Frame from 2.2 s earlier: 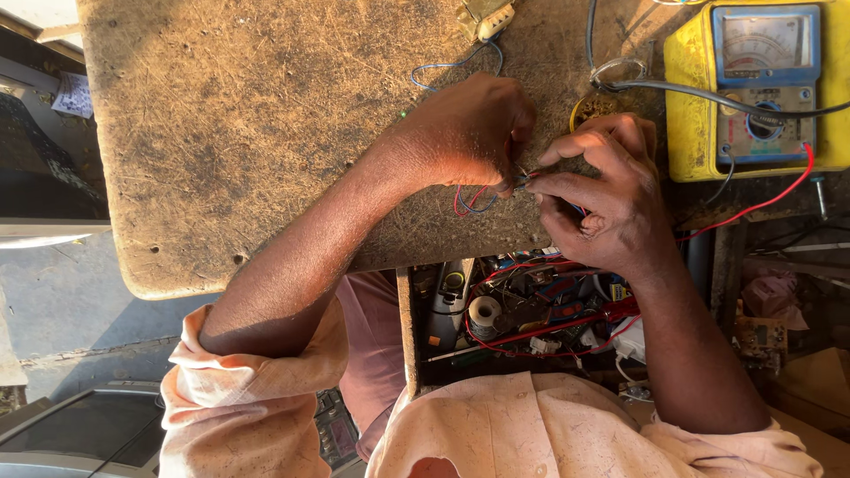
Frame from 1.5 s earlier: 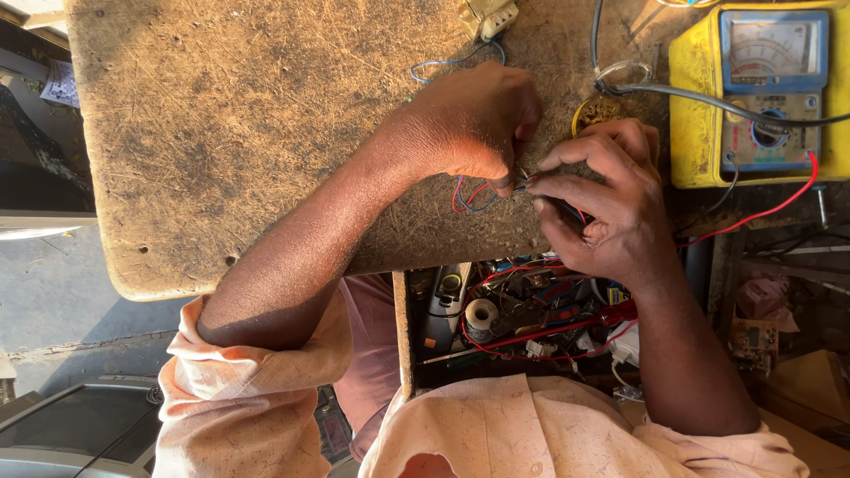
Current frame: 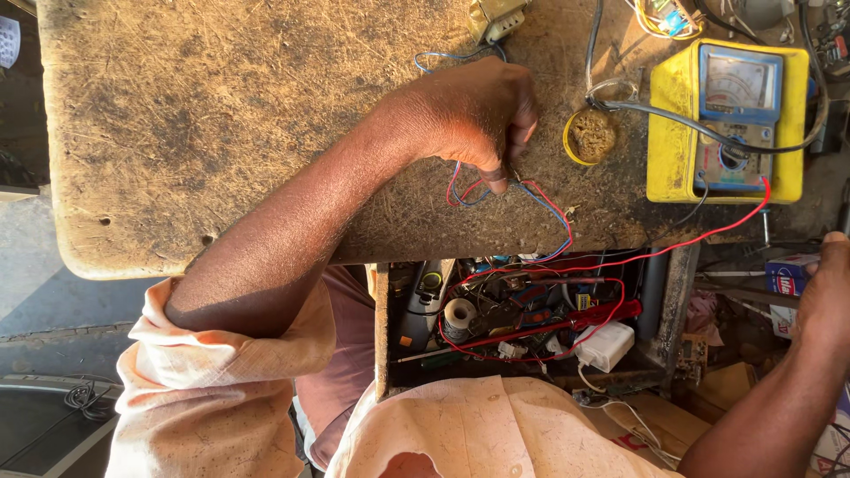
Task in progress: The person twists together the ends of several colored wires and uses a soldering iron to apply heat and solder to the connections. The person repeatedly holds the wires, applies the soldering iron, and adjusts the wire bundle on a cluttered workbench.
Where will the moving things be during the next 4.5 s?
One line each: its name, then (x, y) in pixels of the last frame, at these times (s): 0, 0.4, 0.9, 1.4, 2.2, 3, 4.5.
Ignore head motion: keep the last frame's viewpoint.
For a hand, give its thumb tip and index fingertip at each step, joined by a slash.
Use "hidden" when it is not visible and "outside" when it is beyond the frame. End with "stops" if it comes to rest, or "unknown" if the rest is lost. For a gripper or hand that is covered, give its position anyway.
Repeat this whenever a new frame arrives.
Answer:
red and blue wire bundle with green LED: (518, 185) (518, 185) (514, 186) (525, 191) (525, 197) (526, 195) (532, 200)
left hand: (495, 189)/(498, 163) (494, 186)/(507, 168) (505, 179)/(515, 179) (489, 178)/(514, 186) (492, 195)/(520, 198) (496, 189)/(520, 197) (491, 187)/(509, 193)
right hand: (836, 237)/(814, 243) (832, 244)/(826, 257) (539, 213)/(537, 197) (553, 211)/(533, 203) (543, 222)/(528, 203) (545, 221)/(531, 203) outside

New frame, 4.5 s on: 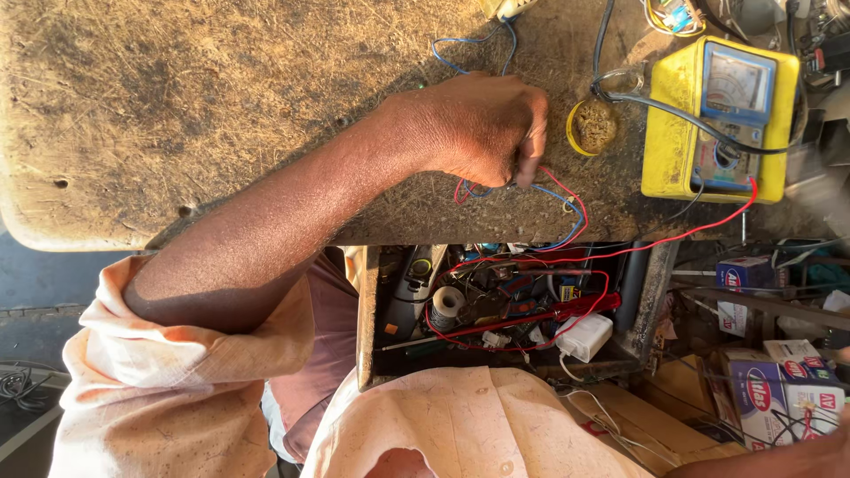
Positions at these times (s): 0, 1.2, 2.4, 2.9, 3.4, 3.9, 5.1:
red and blue wire bundle with green LED: (538, 187) (535, 187) (536, 191) (537, 193) (534, 197) (536, 193) (507, 173)
soldering iron: hidden (612, 265) (641, 281) (760, 249) (849, 224) (817, 202) (817, 202)
left hand: (496, 172)/(514, 179) (504, 176)/(514, 174) (499, 181)/(511, 181) (489, 174)/(516, 186) (485, 191)/(514, 185) (491, 176)/(517, 184) outside
right hand: (847, 344)/(849, 345) (638, 301)/(659, 284) (689, 330)/(709, 314) (846, 356)/outside outside (795, 239)/(809, 229) (544, 204)/(562, 174)

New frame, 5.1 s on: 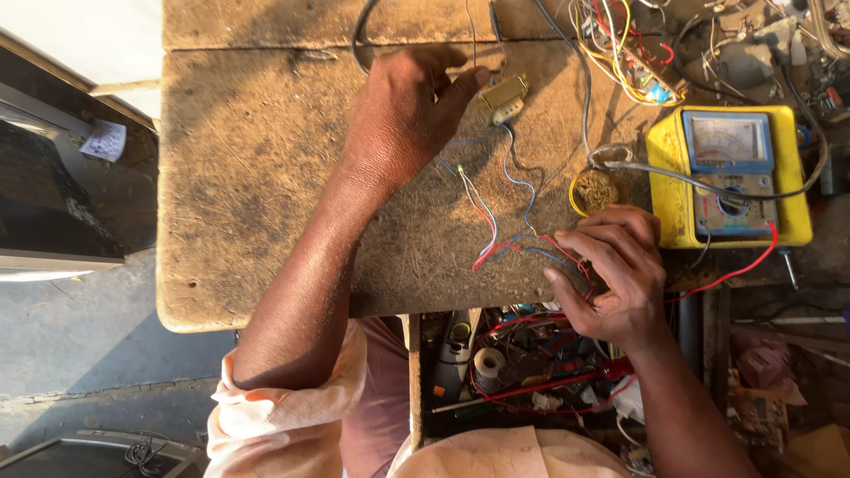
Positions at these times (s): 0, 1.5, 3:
left hand: (476, 80)/(465, 73) (539, 181)/(550, 170) (423, 193)/(437, 167)
right hand: (553, 266)/(561, 240) (540, 266)/(542, 248) (544, 292)/(573, 243)

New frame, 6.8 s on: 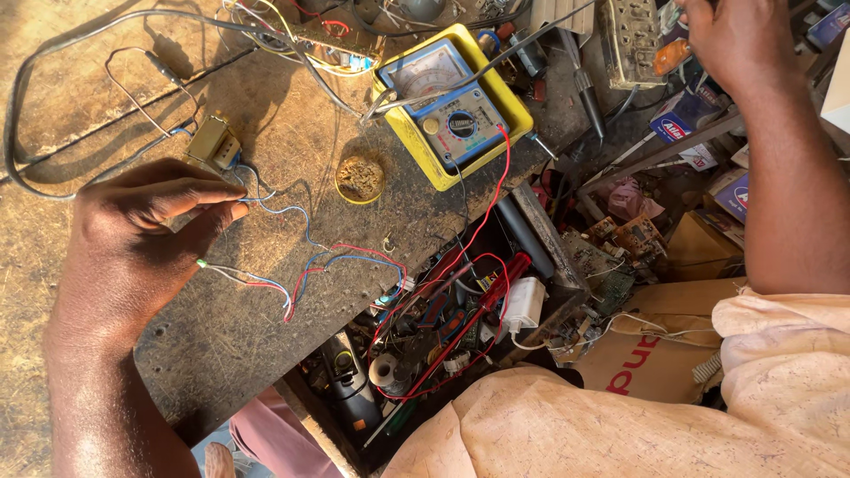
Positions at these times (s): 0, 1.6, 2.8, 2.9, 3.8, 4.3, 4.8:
red and blue wire bundle with green LED: (312, 267) (312, 267) (312, 267) (312, 266) (301, 257) (305, 252) (302, 242)
small transformer with blue leads: (214, 143) (220, 136) (216, 136) (217, 135) (223, 131) (224, 131) (228, 127)
left hand: (232, 213)/(244, 190) (270, 231)/(289, 211) (289, 228)/(293, 224) (294, 231)/(295, 228) (310, 249)/(307, 238) (314, 250)/(309, 238) (308, 243)/(310, 232)

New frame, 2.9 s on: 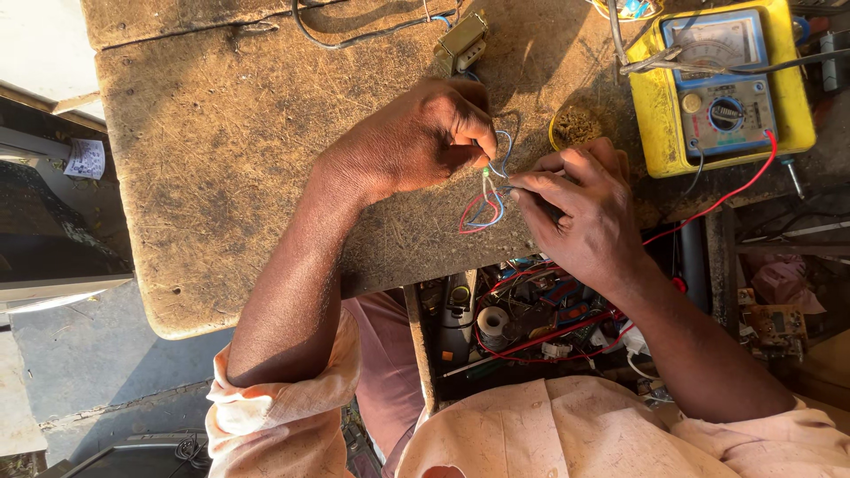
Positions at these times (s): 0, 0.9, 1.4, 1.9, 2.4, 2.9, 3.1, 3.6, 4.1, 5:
red and blue wire bundle with green LED: (494, 202) (486, 190) (492, 186) (494, 176) (494, 174) (495, 172) (495, 171) (501, 168) (501, 166) (497, 172)
left hand: (487, 162)/(490, 160) (489, 185)/(493, 174) (491, 188)/(493, 175) (488, 179)/(496, 169) (491, 166)/(502, 155) (487, 167)/(498, 156) (485, 166)/(508, 146) (502, 146)/(543, 95) (515, 131)/(540, 87) (501, 128)/(522, 91)

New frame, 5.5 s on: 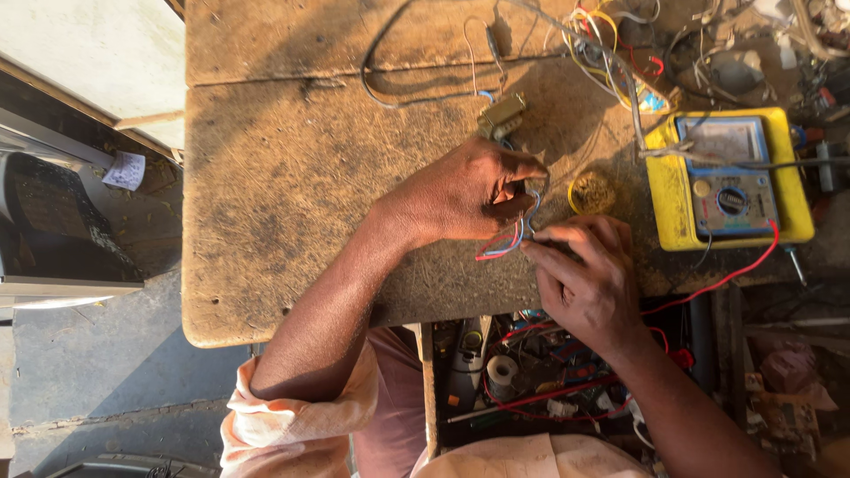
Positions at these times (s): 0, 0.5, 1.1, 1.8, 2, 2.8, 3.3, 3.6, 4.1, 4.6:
red and blue wire bundle with green LED: (515, 239) (527, 250) (528, 255) (531, 251) (531, 251) stops
left hand: (523, 209)/(546, 181) (507, 258)/(574, 190) (521, 245)/(571, 204) (531, 243)/(554, 194) (533, 238)/(557, 195) (512, 240)/(563, 194) (523, 238)/(559, 197) (510, 242)/(565, 197) (516, 240)/(565, 196) (516, 237)/(554, 196)
right hand: (543, 259)/(528, 247) (543, 260)/(528, 248) (556, 260)/(533, 246) (558, 259)/(535, 251) (554, 259)/(537, 253) (542, 258)/(544, 237) (535, 255)/(550, 239) (540, 251)/(554, 238) (538, 248)/(551, 236) (537, 250)/(541, 238)

